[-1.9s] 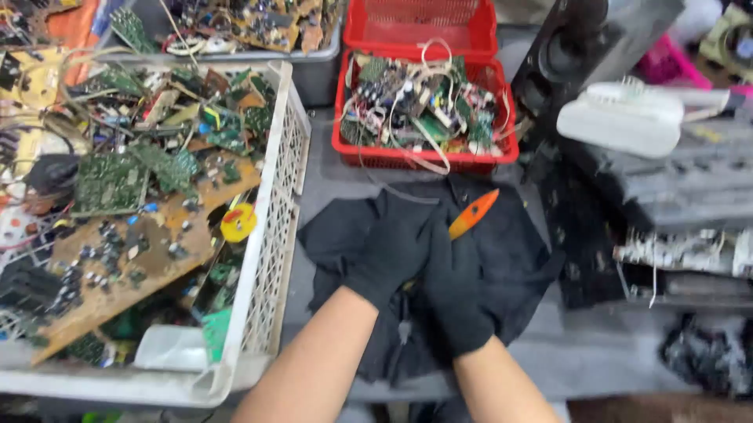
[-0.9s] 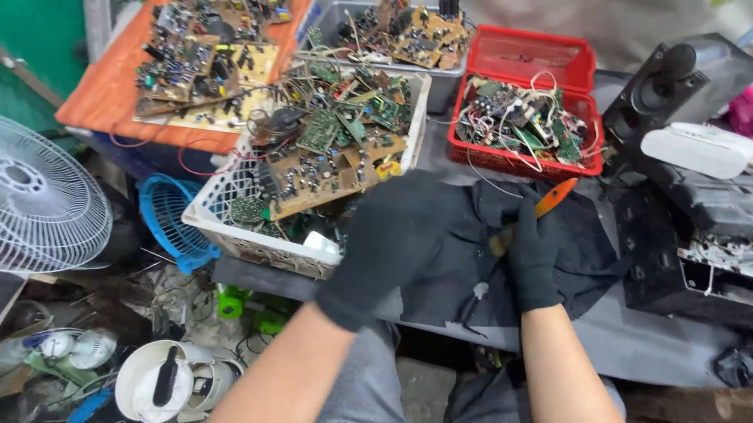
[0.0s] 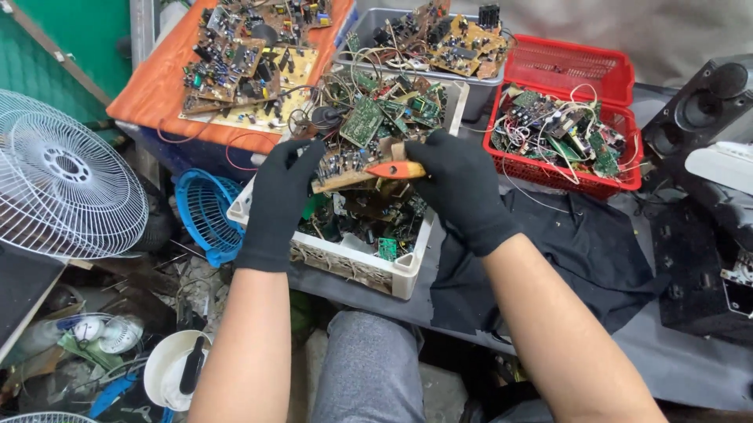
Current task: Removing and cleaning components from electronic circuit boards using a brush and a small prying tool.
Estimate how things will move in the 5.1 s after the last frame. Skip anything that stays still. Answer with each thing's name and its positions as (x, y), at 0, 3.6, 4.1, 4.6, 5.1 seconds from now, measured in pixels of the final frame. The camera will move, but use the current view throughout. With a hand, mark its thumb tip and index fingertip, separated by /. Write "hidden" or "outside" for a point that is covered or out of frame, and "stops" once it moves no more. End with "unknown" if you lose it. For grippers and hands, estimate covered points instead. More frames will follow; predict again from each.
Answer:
orange-handled brush: (408, 170) hidden (692, 177) (561, 296) (558, 287)
large brown circuit board with green underside: (359, 159) (586, 22) (609, 126) (566, 203) (562, 205)
left hand: (320, 141)/(310, 144) (376, 129)/(384, 123) (480, 100)/(471, 114) (524, 185)/(500, 175) (508, 203)/(487, 189)
right hand: (409, 172)/(403, 151) (747, 15)/outside (679, 142)/(700, 123) (567, 283)/(570, 245) (540, 299)/(567, 271)

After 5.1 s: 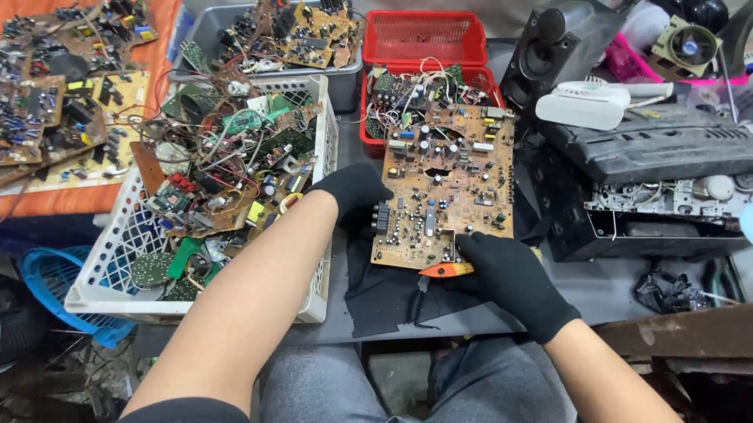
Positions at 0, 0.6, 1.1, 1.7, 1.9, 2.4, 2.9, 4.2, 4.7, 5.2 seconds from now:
orange-handled brush: (459, 269) (470, 268) (503, 248) (477, 261) (502, 253) (534, 192) (470, 206) (464, 211) (434, 187) (423, 186)
large brown circuit board with green underside: (447, 184) (454, 181) (455, 171) (446, 174) stops
left hand: (397, 197)/(377, 185) (403, 178)/(390, 186) (389, 168)/(383, 167) (396, 171)/(383, 171) (393, 181)/(380, 179) (407, 185)/(372, 193) (392, 233)/(378, 199) (389, 240)/(373, 205) (392, 237)/(375, 202) (394, 235)/(376, 209)
right hand: (446, 286)/(463, 251) (454, 272)/(481, 227) (469, 245)/(499, 221) (453, 277)/(463, 232) (475, 258)/(472, 250) (536, 175)/(509, 164) (450, 193)/(448, 186) (444, 194)/(443, 208) (410, 195)/(417, 195) (405, 201)/(414, 213)

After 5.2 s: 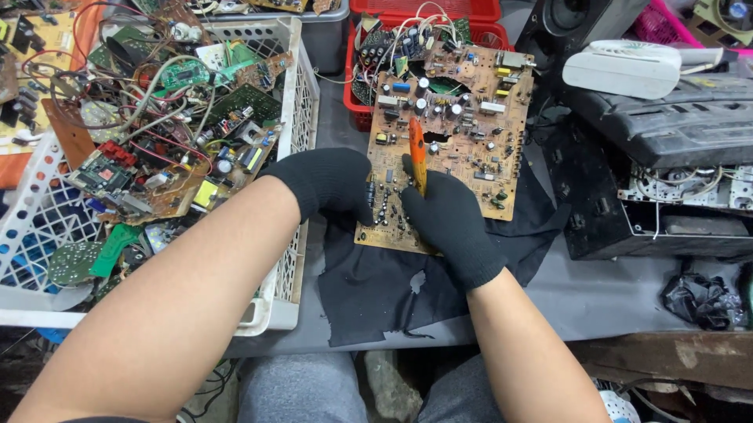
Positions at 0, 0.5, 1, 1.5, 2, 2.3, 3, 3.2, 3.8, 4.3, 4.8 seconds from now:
orange-handled brush: (419, 165) (415, 171) (406, 173) (417, 166) (454, 168) (531, 190) (504, 224) (509, 214) (512, 225) (513, 215) (457, 227)
right hand: (396, 182)/(407, 197) (406, 196)/(415, 204) (401, 198)/(408, 198) (409, 195)/(412, 196) (427, 177)/(424, 161) (495, 169)/(507, 147) (458, 232)/(457, 228) (469, 217)/(470, 212) (466, 226)/(466, 226) (469, 219)/(467, 210) (427, 225)/(425, 210)

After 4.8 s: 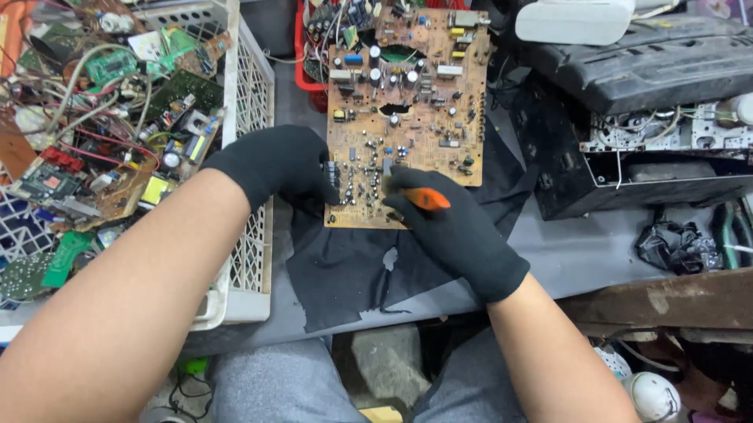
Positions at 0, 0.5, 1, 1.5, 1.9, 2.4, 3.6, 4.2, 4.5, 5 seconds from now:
orange-handled brush: (418, 196) (407, 202) (422, 178) (396, 193) (385, 185) (389, 213) (416, 221) (427, 217) (425, 214) (414, 209)
left hand: (339, 203)/(317, 175) (340, 205)/(316, 177) (343, 204)/(318, 181) (338, 206)/(320, 183) (336, 209)/(316, 180) (331, 204)/(313, 178) (324, 186)/(321, 176) (338, 188)/(331, 172) (335, 185)/(330, 171) (343, 184)/(338, 171)
right hand: (386, 198)/(384, 183) (377, 180)/(384, 166) (388, 178)/(390, 163) (360, 191)/(354, 181) (349, 187)/(347, 180) (347, 227)/(345, 215) (382, 225)/(376, 206) (391, 226)/(388, 212) (386, 216)/(383, 199) (377, 216)/(375, 196)

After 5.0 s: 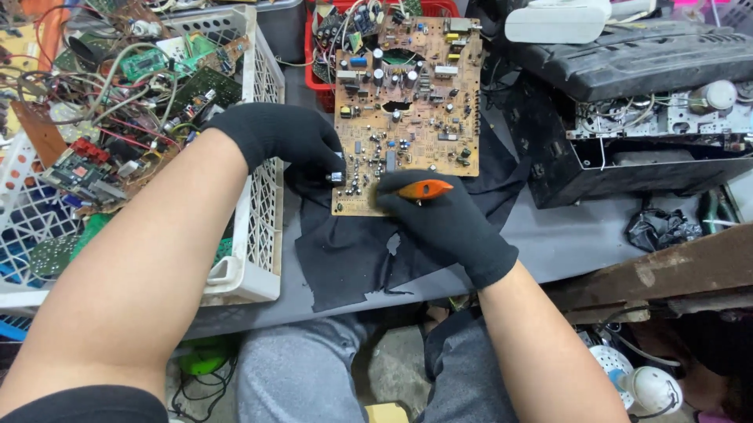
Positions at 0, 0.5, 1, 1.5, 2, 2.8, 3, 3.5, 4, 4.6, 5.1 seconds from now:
orange-handled brush: (412, 190) (471, 162) (483, 151) (488, 171) (477, 174) (473, 169) (474, 171) (476, 167) (512, 153) (459, 123) (449, 126)
right hand: (378, 197)/(375, 180) (439, 157)/(444, 139) (450, 152)/(447, 150) (458, 166)/(452, 163) (450, 171)/(444, 167) (454, 169)/(452, 165) (454, 167)/(453, 156) (453, 166)/(457, 159) (440, 169)/(482, 131) (435, 107)/(439, 95) (424, 108)/(424, 100)

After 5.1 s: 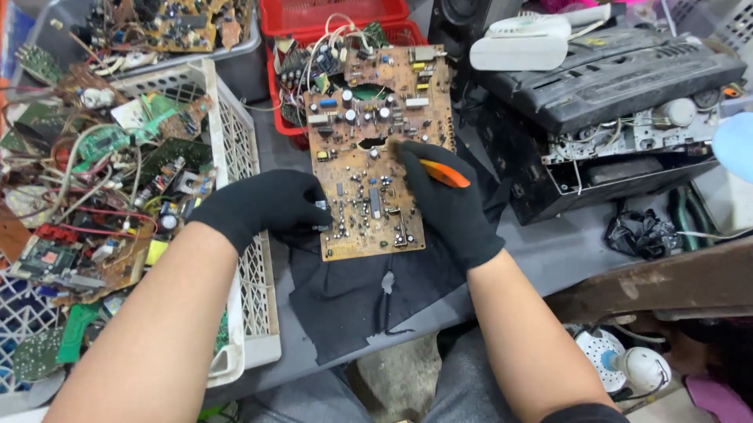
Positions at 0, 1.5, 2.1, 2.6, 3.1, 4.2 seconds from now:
orange-handled brush: (432, 168) (437, 216) (473, 180) (469, 181) (463, 185) (500, 134)
right hand: (405, 153)/(404, 144) (408, 201)/(404, 184) (447, 174)/(449, 183) (438, 173)/(438, 169) (443, 171)/(441, 149) (475, 134)/(467, 143)

